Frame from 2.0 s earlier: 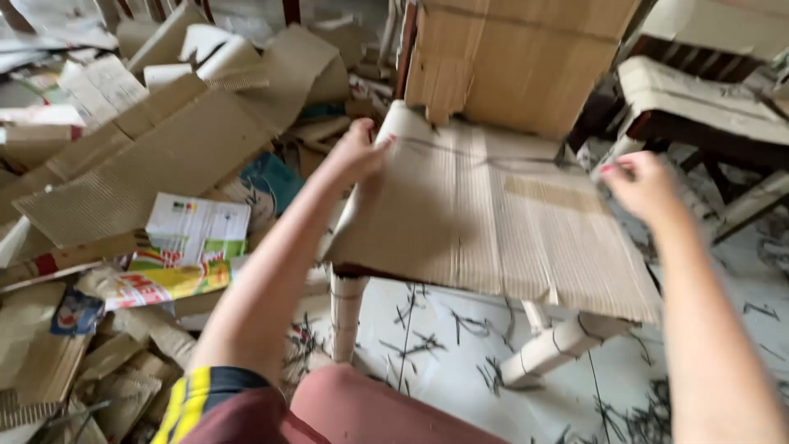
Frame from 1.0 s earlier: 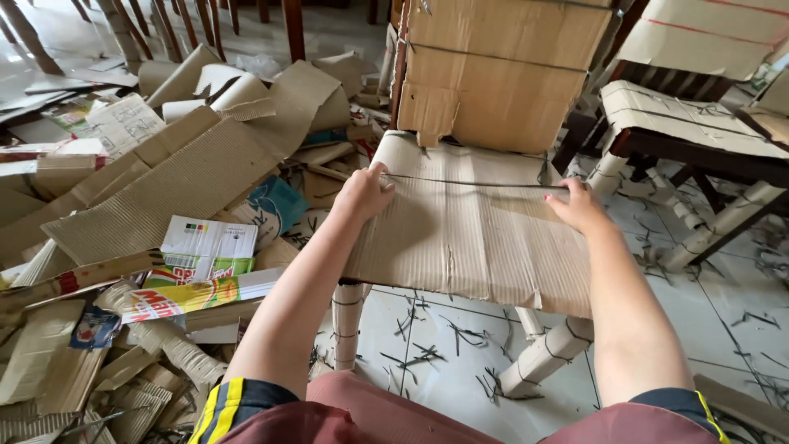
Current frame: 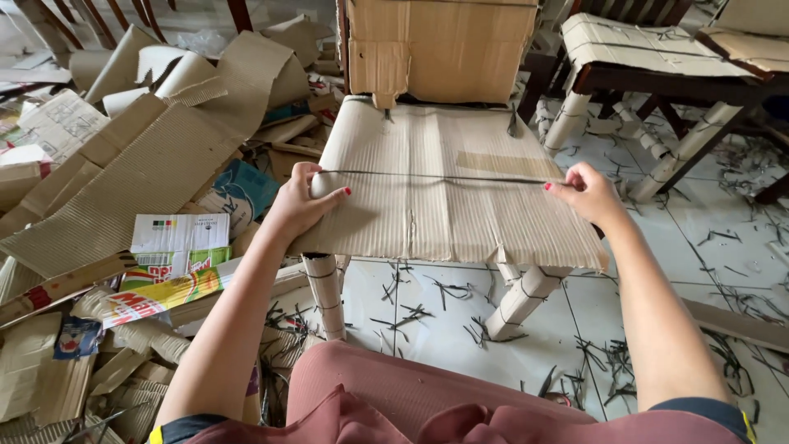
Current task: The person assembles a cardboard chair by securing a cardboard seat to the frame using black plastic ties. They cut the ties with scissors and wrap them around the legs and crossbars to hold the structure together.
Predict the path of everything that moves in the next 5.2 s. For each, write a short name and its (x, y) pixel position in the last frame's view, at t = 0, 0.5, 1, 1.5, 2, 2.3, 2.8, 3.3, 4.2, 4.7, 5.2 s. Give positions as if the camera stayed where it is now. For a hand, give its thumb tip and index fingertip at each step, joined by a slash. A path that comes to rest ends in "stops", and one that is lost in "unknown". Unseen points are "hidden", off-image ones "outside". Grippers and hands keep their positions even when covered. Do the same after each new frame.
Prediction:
black plastic tie loop: (441, 178) (444, 185) (447, 190) (450, 201) (454, 187) (454, 187) (454, 187) (457, 187) (452, 199) (454, 201) (435, 205)
left hand: (346, 193)/(318, 172) (337, 183)/(312, 176) (310, 169)/(312, 170) (295, 178)/(306, 206) (319, 203)/(321, 182) (325, 211)/(318, 185) (338, 222)/(322, 191) (325, 200)/(315, 188) (315, 192)/(309, 200) (297, 189)/(311, 207) (277, 189)/(291, 190)
right hand: (549, 190)/(564, 184) (572, 176)/(576, 198) (607, 184)/(582, 206) (609, 182)/(588, 209) (590, 234)/(568, 228) (599, 226)/(575, 220) (605, 220)/(586, 212) (597, 181)/(594, 176) (586, 171)/(581, 187) (593, 170)/(583, 210) (616, 182)/(580, 196)

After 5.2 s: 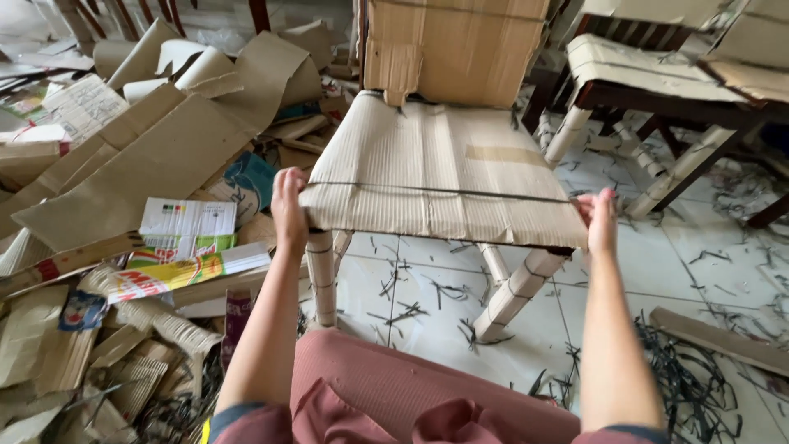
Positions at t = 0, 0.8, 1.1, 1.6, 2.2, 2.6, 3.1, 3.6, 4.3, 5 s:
cardboard-wrapped wooden chair: (441, 170) (444, 178) (464, 174) (473, 149) (476, 146) (475, 134) (474, 129) (468, 142) (456, 176) (459, 154)
left hand: (290, 173)/(302, 176) (331, 293)/(320, 284) (339, 294)/(331, 281) (350, 234)/(339, 213) (341, 223)/(332, 208) (350, 206)/(340, 193) (357, 185)/(348, 175) (361, 190)/(336, 170) (346, 250)/(322, 229) (244, 287)/(236, 283)
right hand: (608, 187)/(575, 200) (503, 313)/(515, 312) (528, 329)/(539, 329) (539, 278)/(565, 279) (544, 280)/(570, 282) (552, 258)/(576, 262) (564, 232)/(578, 242) (567, 229)/(598, 235) (548, 301)/(581, 297) (405, 391)/(403, 373)

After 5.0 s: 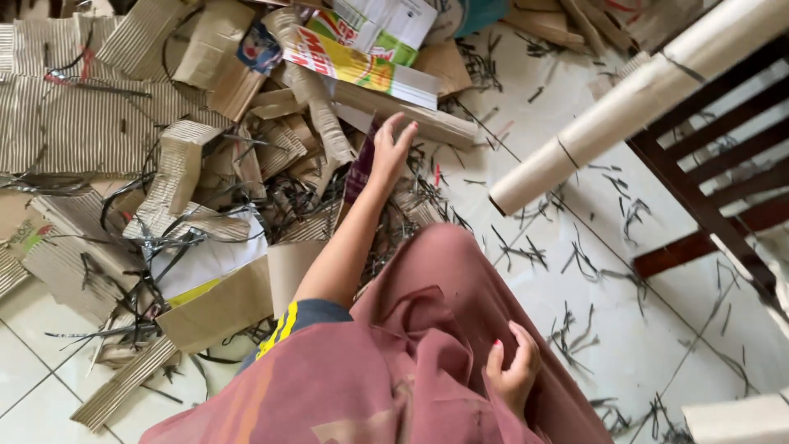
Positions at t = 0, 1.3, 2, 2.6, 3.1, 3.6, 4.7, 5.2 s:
cardboard strip with yellow printed side: (357, 67) (784, 339) (714, 211) (676, 199) (715, 198) (750, 214) (693, 210) (699, 205)
left hand: (414, 127)/(404, 115) (627, 259)/(655, 266) (605, 229)/(613, 213) (611, 212)/(626, 195) (614, 212)/(626, 201) (629, 229)/(637, 198) (595, 150)/(613, 144) (620, 193)/(637, 185)
right hand: (503, 342)/(514, 328) (501, 338)/(513, 322) (681, 269)/(760, 230) (677, 239)/(701, 218) (698, 240)/(762, 205) (717, 215)/(693, 241) (650, 224)/(693, 195) (594, 293)/(631, 272)

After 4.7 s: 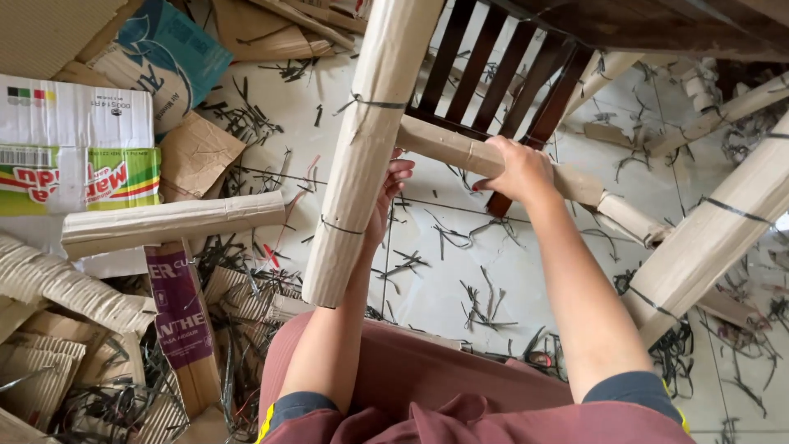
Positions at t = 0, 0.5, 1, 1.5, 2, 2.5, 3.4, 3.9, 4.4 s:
black-handled scissors: hidden hidden hidden hidden (520, 359) (530, 340) (632, 433) (648, 441) (608, 385)
left hand: (384, 169)/(397, 150) (429, 197)/(437, 181) (443, 333)/(446, 317) (453, 373)/(438, 365) (505, 427)/(500, 401) (499, 420)/(493, 392) (499, 423)/(492, 394) (483, 416)/(471, 391) (480, 413)/(468, 391)
right hand: (474, 192)/(488, 147) (471, 285)/(485, 249) (473, 333)/(479, 321) (516, 351)/(518, 341) (539, 371)/(533, 352) (534, 354)/(537, 335) (625, 410)/(611, 417) (635, 437)/(626, 437) (603, 377)/(595, 379)

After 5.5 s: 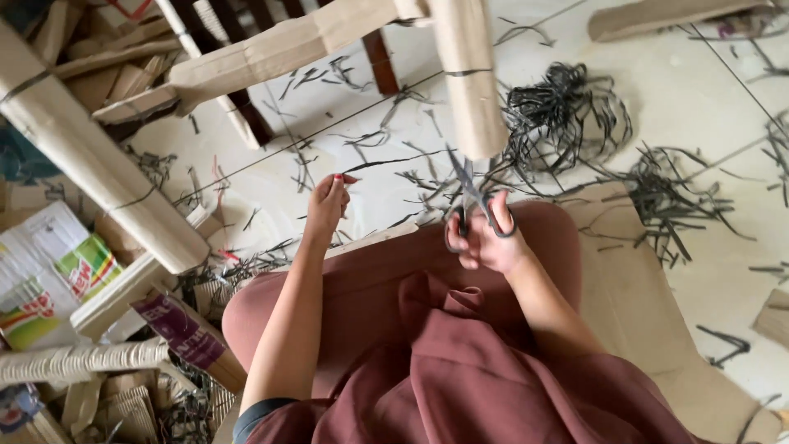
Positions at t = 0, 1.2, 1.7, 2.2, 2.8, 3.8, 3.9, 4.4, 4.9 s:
black-handled scissors: (475, 200) (393, 189) (385, 188) (371, 187) (432, 173) (420, 175) (429, 172) (413, 179) (402, 188)
cut length of black plastic string: (382, 163) (329, 167) (325, 160) (316, 163) (328, 153) (276, 156) (277, 155) (193, 180) (193, 180)
left hand: (336, 176)/(353, 181) (370, 165)/(373, 160) (359, 165)/(366, 165) (355, 168)/(358, 164) (324, 171)/(326, 169) (285, 161)/(287, 160) (283, 161)/(285, 160) (350, 153)/(361, 164) (376, 161)/(383, 164)
right hand: (506, 188)/(452, 224) (389, 196)/(400, 225) (382, 196)/(401, 226) (376, 191)/(384, 225) (456, 167)/(436, 213) (429, 166)/(426, 210) (437, 160)/(430, 202) (411, 179)/(426, 212) (411, 195)/(420, 223)

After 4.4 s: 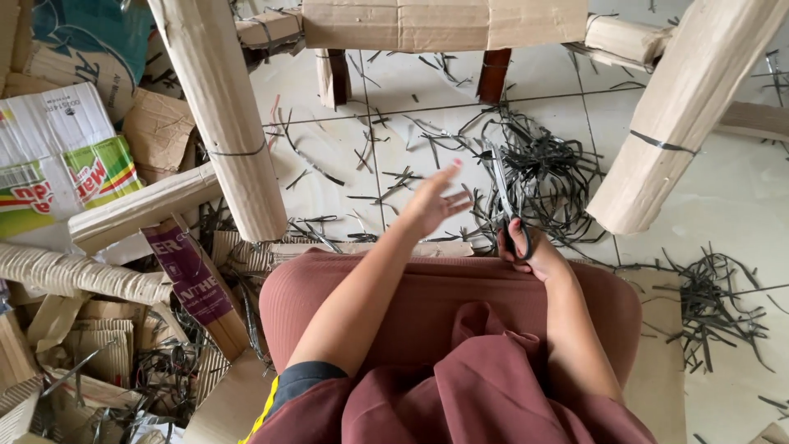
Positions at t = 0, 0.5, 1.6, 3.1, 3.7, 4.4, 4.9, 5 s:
black-handled scissors: (508, 210) (491, 214) (506, 223) (516, 211) (496, 231) (495, 224) stops
cut length of black plastic string: hidden hidden (468, 185) (433, 156) (406, 180) stops
left hand: (458, 160)/(448, 168) (462, 169)/(466, 174) (483, 201)/(482, 196) (373, 135)/(379, 131) (478, 175)/(475, 171) (465, 163)/(475, 167) stops
right hand: (508, 210)/(504, 246) (502, 227)/(492, 255) (500, 236)/(510, 257) (526, 204)/(503, 237) (499, 226)/(498, 262) (507, 237)/(490, 258) (521, 229)/(495, 259) (519, 231)/(497, 258)

